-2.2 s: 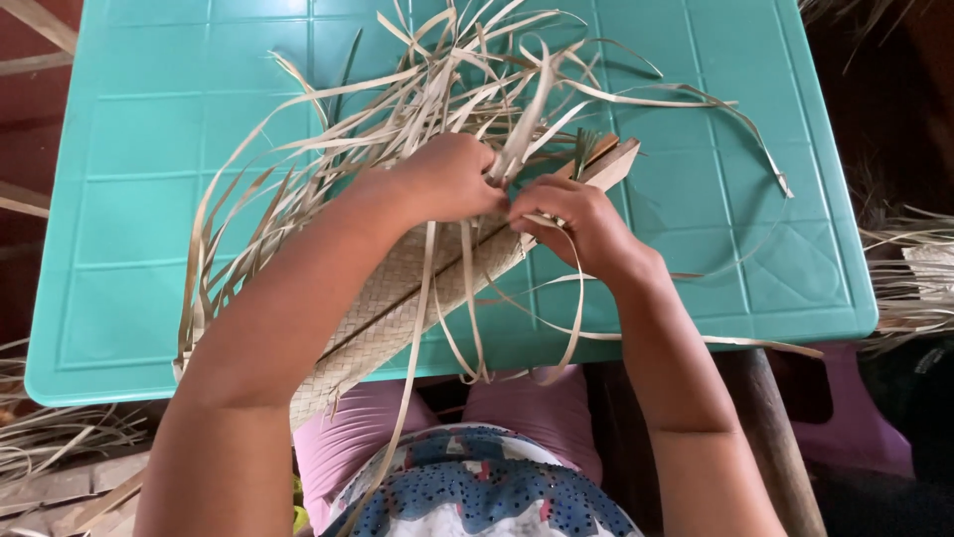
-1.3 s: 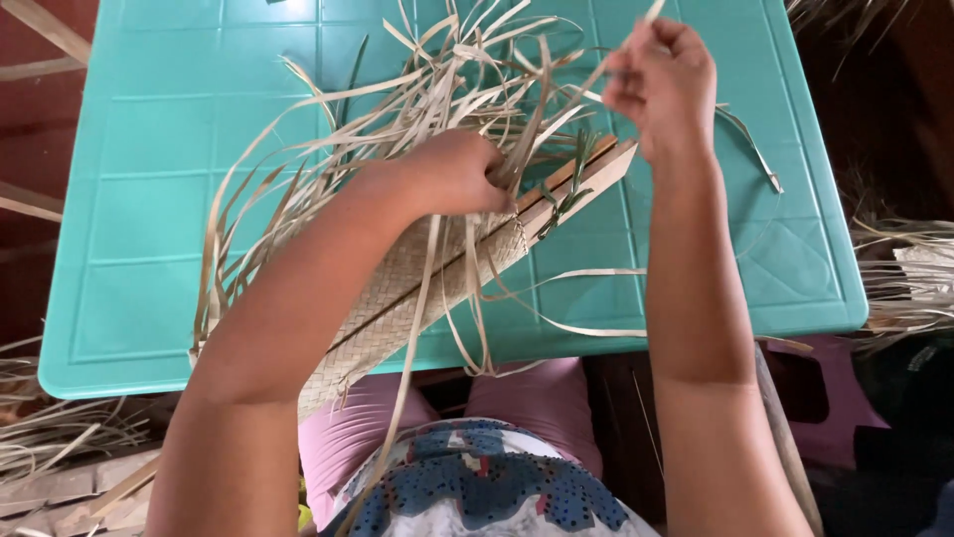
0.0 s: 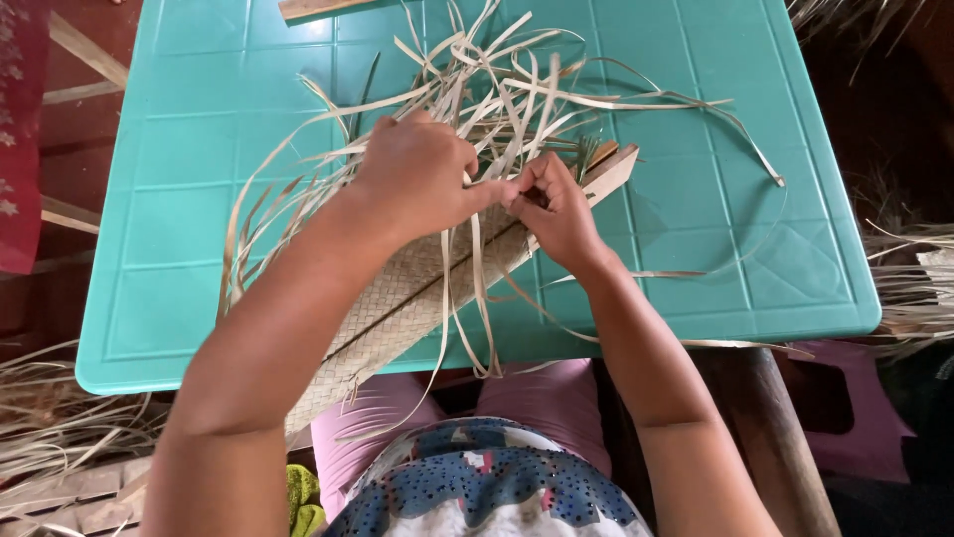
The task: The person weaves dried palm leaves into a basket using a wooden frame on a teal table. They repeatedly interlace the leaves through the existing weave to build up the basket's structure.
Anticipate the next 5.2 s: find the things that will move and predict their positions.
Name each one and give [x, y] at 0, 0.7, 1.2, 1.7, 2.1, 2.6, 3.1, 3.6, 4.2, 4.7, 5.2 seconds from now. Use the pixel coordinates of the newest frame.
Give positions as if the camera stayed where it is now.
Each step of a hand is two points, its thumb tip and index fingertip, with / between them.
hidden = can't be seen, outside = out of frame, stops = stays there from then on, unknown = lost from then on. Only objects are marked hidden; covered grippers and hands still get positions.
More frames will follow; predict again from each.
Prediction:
left hand: [498, 190]/[466, 183] [468, 186]/[460, 192] [470, 184]/[462, 192] [465, 183]/[460, 199] [468, 188]/[467, 203] [466, 181]/[470, 187] [470, 183]/[471, 192] [471, 183]/[466, 197] [467, 182]/[463, 195] [480, 183]/[478, 190] [489, 189]/[477, 198]
right hand: [512, 197]/[525, 187] [523, 179]/[521, 155] [497, 171]/[501, 174] [450, 234]/[463, 239] [476, 234]/[480, 227] [501, 203]/[493, 200] [495, 160]/[495, 157] [488, 205]/[514, 193] [489, 223]/[495, 214] [503, 193]/[512, 183] [499, 170]/[510, 164]

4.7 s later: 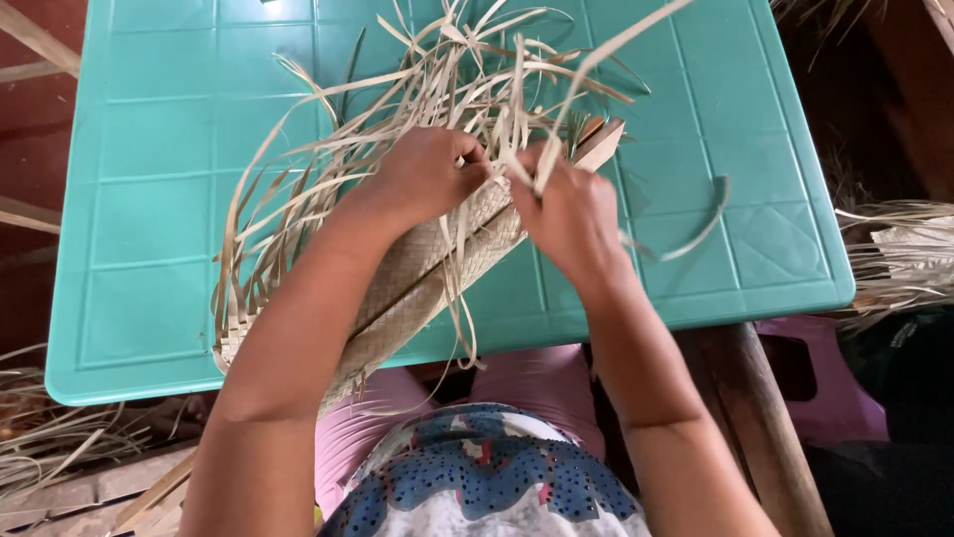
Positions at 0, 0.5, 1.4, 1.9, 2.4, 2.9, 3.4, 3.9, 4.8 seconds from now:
left hand: [484, 167]/[481, 174] [493, 173]/[479, 182] [475, 171]/[451, 184] [492, 178]/[475, 187] [502, 169]/[470, 185] [470, 162]/[460, 190] [509, 171]/[466, 187] [508, 175]/[465, 191] [496, 65]/[516, 77]
right hand: [507, 177]/[516, 165] [503, 153]/[512, 147] [485, 215]/[502, 195] [520, 151]/[541, 144] [516, 154]/[529, 168] [489, 204]/[508, 198] [509, 191]/[514, 170] [507, 171]/[522, 155] [539, 296]/[545, 209]

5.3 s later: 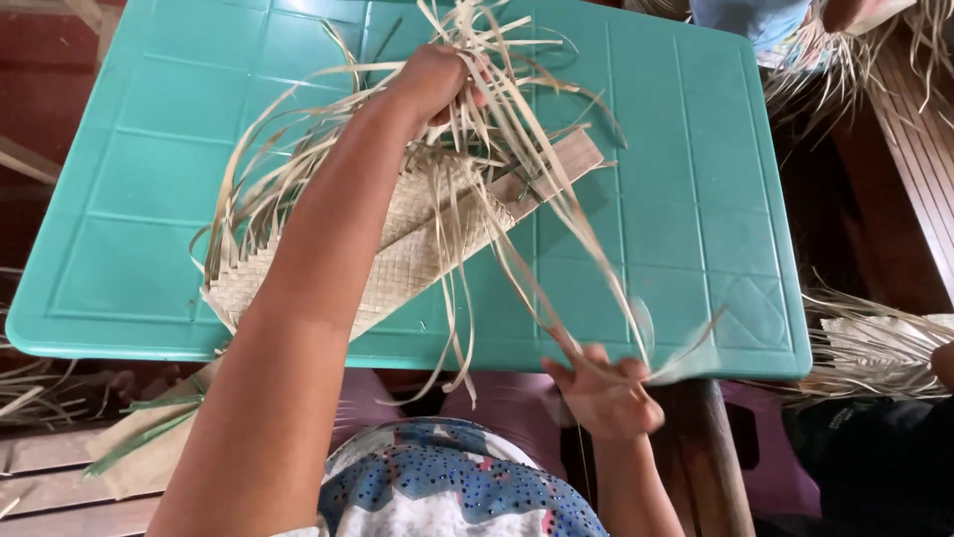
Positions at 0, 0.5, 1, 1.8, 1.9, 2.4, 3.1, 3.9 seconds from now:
woven palm-leaf basket on wooden frame: [396, 248] [391, 247] [373, 253] [364, 263] [367, 264] [390, 287] [436, 279] [430, 271]
left hand: [477, 64]/[489, 80] outside/[449, 20] [394, 162]/[393, 132] [200, 121]/[224, 46] [280, 162]/[290, 94] [668, 520]/[601, 499] [535, 223]/[507, 208] [540, 200]/[504, 203]
right hand: [649, 413]/[640, 375] [652, 427]/[595, 422] [607, 210]/[600, 212] [537, 240]/[507, 200] [553, 242]/[517, 205] [547, 270]/[543, 236] [557, 254]/[543, 231] [570, 241]/[558, 216]

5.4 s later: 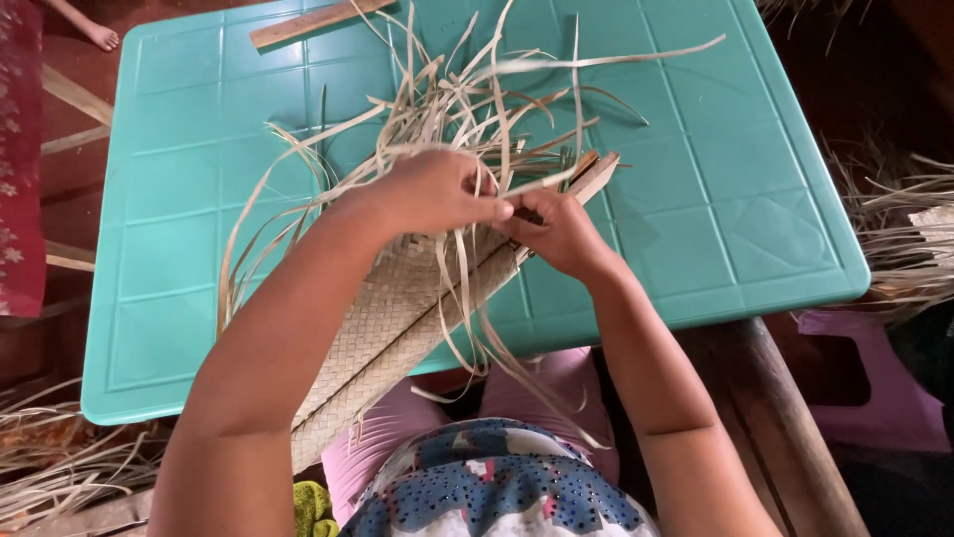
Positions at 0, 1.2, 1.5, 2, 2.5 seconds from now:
left hand: [506, 214]/[474, 213] [528, 198]/[508, 174] [504, 197]/[519, 147] [485, 210]/[490, 212] [482, 224]/[478, 229]

